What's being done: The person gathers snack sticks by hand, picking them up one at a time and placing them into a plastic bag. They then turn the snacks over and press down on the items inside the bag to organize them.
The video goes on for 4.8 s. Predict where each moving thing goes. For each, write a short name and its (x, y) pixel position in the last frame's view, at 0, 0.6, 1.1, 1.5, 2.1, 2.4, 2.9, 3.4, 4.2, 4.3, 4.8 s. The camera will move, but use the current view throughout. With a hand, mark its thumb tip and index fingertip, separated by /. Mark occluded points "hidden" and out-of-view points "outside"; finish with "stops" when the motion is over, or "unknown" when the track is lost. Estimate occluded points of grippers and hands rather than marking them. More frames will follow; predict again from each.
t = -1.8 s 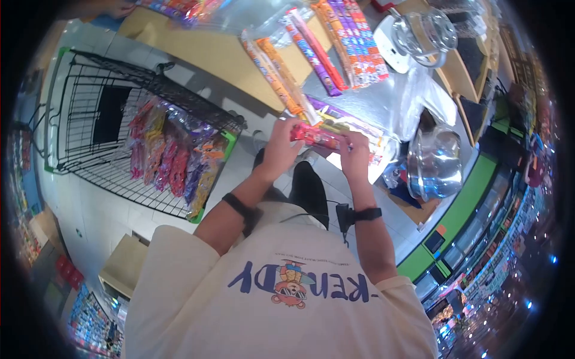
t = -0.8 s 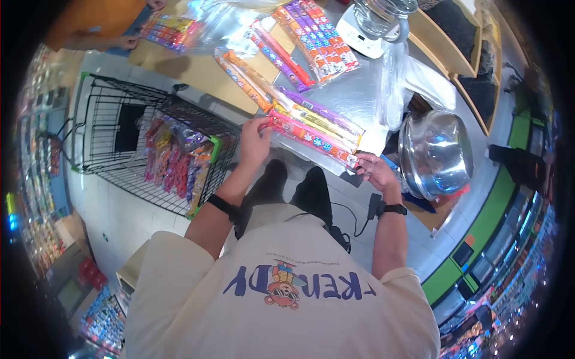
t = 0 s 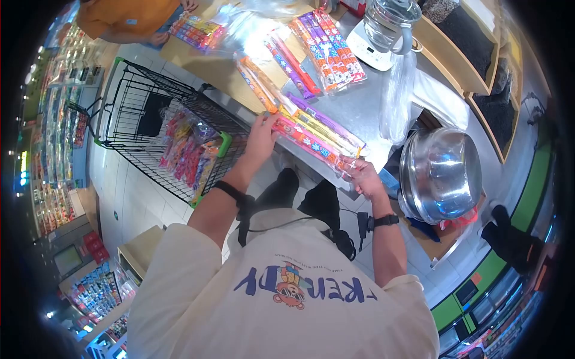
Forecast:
red snack stick: (296, 66) (296, 66) (296, 66) (296, 66) (296, 66) (296, 66) (297, 56) (328, 79) (304, 192) (317, 184) (347, 188)
clear plastic bag of snack sticks: (320, 135) (317, 133) (318, 131) (321, 132) (311, 128) (306, 118) (305, 118) (314, 133) stops
left hand: (276, 134)/(278, 114) (275, 134)/(277, 113) (276, 136)/(283, 124) (283, 139)/(287, 127) (287, 137)/(294, 129) (289, 135)/(295, 128) (286, 132)/(287, 130) (288, 135)/(292, 128) (285, 199)/(309, 191) (298, 199)/(320, 188) (336, 128)/(343, 129)
right hand: (347, 166)/(341, 160) (347, 164)/(340, 160) (349, 158)/(342, 151) (357, 152)/(348, 150) (285, 111)/(290, 104) (293, 76)/(300, 66) (301, 75)/(307, 69) (316, 119)/(322, 108) (320, 174)/(309, 164) (333, 173)/(360, 152) (357, 223)/(348, 220)

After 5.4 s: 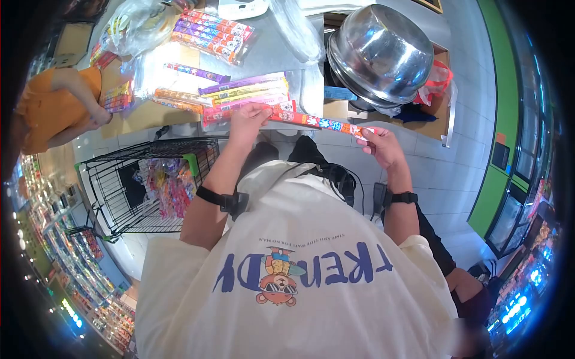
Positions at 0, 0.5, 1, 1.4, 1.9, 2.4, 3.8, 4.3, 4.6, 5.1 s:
red snack stick: (314, 121) (343, 122) (344, 113) (326, 104) (279, 104) (260, 104) (251, 103) stops
left hand: (269, 111)/(268, 109) (284, 111)/(285, 109) (217, 120)/(207, 120) (215, 121)/(203, 120) (213, 118)/(205, 116) (211, 115)/(206, 113) (244, 114)/(238, 93) (242, 114)/(241, 94) (245, 115)/(241, 94) (240, 111)/(235, 95)
right hand: (364, 131)/(359, 130) (381, 129)/(375, 126) (378, 124)/(371, 121) (360, 106)/(354, 103) (320, 93)/(317, 94) (300, 93)/(302, 95) (292, 94)/(296, 96) (293, 104)/(292, 98) stops

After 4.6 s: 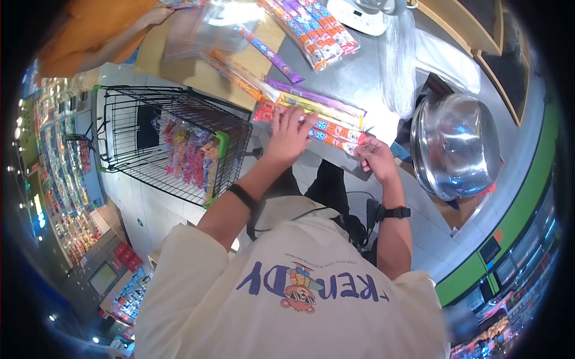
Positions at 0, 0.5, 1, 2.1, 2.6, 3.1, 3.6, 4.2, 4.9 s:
orange snack stick: (244, 74) (244, 74) (236, 66) (245, 78) (249, 87) (338, 139) (369, 172) (394, 190) (395, 161)
left hand: (307, 136)/(314, 115) (305, 131)/(309, 113) (252, 74)/(233, 76) (239, 69)/(235, 77) (235, 69)/(236, 67) (291, 102)/(300, 105) (332, 143)/(333, 143) (359, 159)/(361, 158) (276, 107)/(263, 100)
right hand: (356, 149)/(358, 143) (356, 147)/(358, 148) (336, 115)/(339, 108) (264, 102)/(256, 97) (263, 126)/(276, 123) (386, 178)/(381, 173) (409, 202)/(403, 197) (419, 215)/(419, 211) (419, 191)/(417, 186)

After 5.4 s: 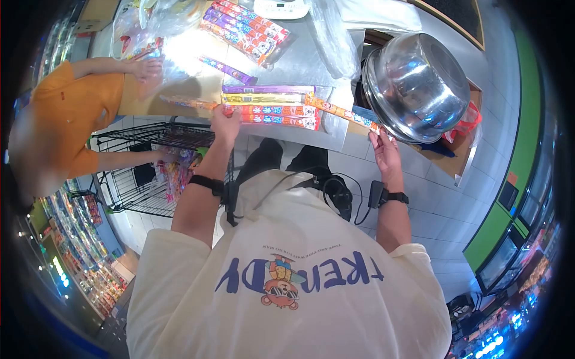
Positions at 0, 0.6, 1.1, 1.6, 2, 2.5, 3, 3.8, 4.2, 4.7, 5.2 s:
orange snack stick: (348, 115) (314, 105) (278, 102) (282, 103) (277, 105) (278, 107) (276, 108) stops
orange snack stick: (190, 103) (190, 103) (190, 103) (190, 103) (190, 103) (190, 103) (190, 103) (259, 78) (354, 153) (371, 150) (372, 139)
left hand: (240, 109)/(228, 106) (238, 111)/(228, 106) (231, 108)/(228, 107) (227, 101)/(226, 98) (228, 106)/(224, 94) (253, 117)/(253, 93) (260, 115)/(257, 106) (255, 108)/(259, 97) (328, 156)/(333, 151) (279, 108)/(283, 92) (267, 123)/(279, 98)
right hand: (383, 131)/(381, 126) (354, 108)/(353, 105) (310, 98)/(309, 100) (307, 98)/(308, 96) (305, 103)/(305, 100) (320, 107)/(318, 105) (207, 110)/(207, 102) (250, 126)/(256, 102) (371, 148)/(370, 140) (403, 164)/(395, 161) (400, 161)/(392, 158)

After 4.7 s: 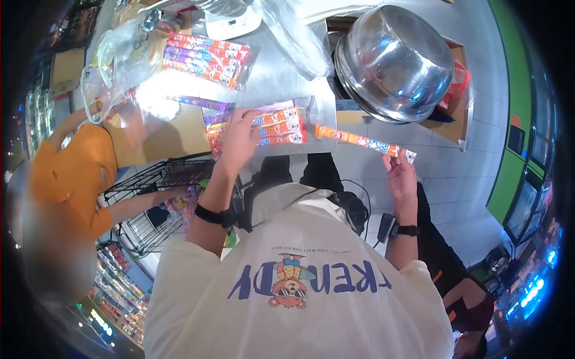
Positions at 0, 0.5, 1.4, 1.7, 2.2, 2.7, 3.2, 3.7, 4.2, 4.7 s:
orange snack stick: (366, 143) (365, 130) (342, 114) (340, 111) (341, 112) (333, 114) (327, 107) (323, 109) (329, 120) (327, 117)
clear plastic bag of snack sticks: (259, 127) (259, 130) (260, 132) (260, 131) (259, 132) (260, 131) (260, 131) (257, 133) stops
left hand: (261, 129)/(261, 112) (255, 145)/(259, 119) (256, 145)/(259, 118) (262, 147)/(259, 116) (275, 139)/(275, 112) (273, 142)/(250, 104) (278, 140)/(258, 107) (280, 144)/(275, 111) (277, 149)/(271, 119) (263, 129)/(255, 107)
right hand: (402, 149)/(393, 148) (399, 145)/(390, 144) (379, 122)/(371, 118) (377, 121)/(368, 117) (378, 122)/(369, 117) (370, 119)/(361, 116) (366, 112)/(361, 110) (362, 110)/(357, 107) (364, 117)/(359, 115) (365, 115)/(360, 110)

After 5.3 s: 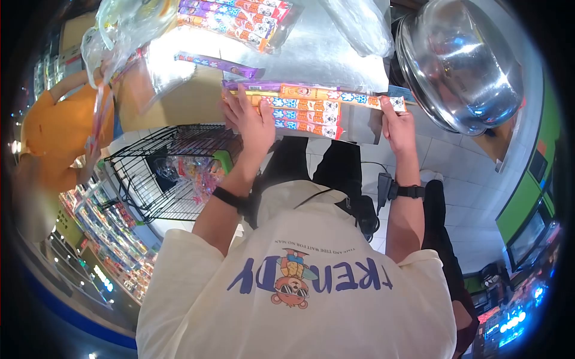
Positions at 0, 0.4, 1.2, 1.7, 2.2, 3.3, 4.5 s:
red snack stick: (288, 126) (288, 126) (279, 122) (275, 116) (277, 118) hidden (241, 132)
red snack stick: (288, 115) (288, 115) (278, 110) (273, 105) (274, 106) hidden (239, 122)
orange snack stick: (287, 104) (287, 104) (274, 99) (269, 95) (271, 96) hidden (254, 110)
orange snack stick: (342, 97) (322, 94) (285, 93) (277, 86) (278, 88) hidden hidden
purple snack stick: (219, 65) (219, 65) (219, 65) (219, 65) (219, 65) (210, 55) (353, 144)
clear plastic bag of snack sticks: (287, 109) (292, 109) (281, 105) (279, 102) (280, 102) (257, 107) (268, 114)
left hand: (264, 102)/(240, 85) (240, 95)/(217, 88) (234, 103)/(217, 91) (221, 90)/(225, 83) (234, 87)/(231, 86) (265, 119)/(261, 91) (298, 129)/(306, 122)
right hand: (381, 103)/(375, 107) (375, 100)/(372, 100) (330, 95)/(324, 94) (324, 80)/(328, 80) (326, 89)/(328, 85) (220, 58)/(215, 49) (413, 166)/(410, 161)

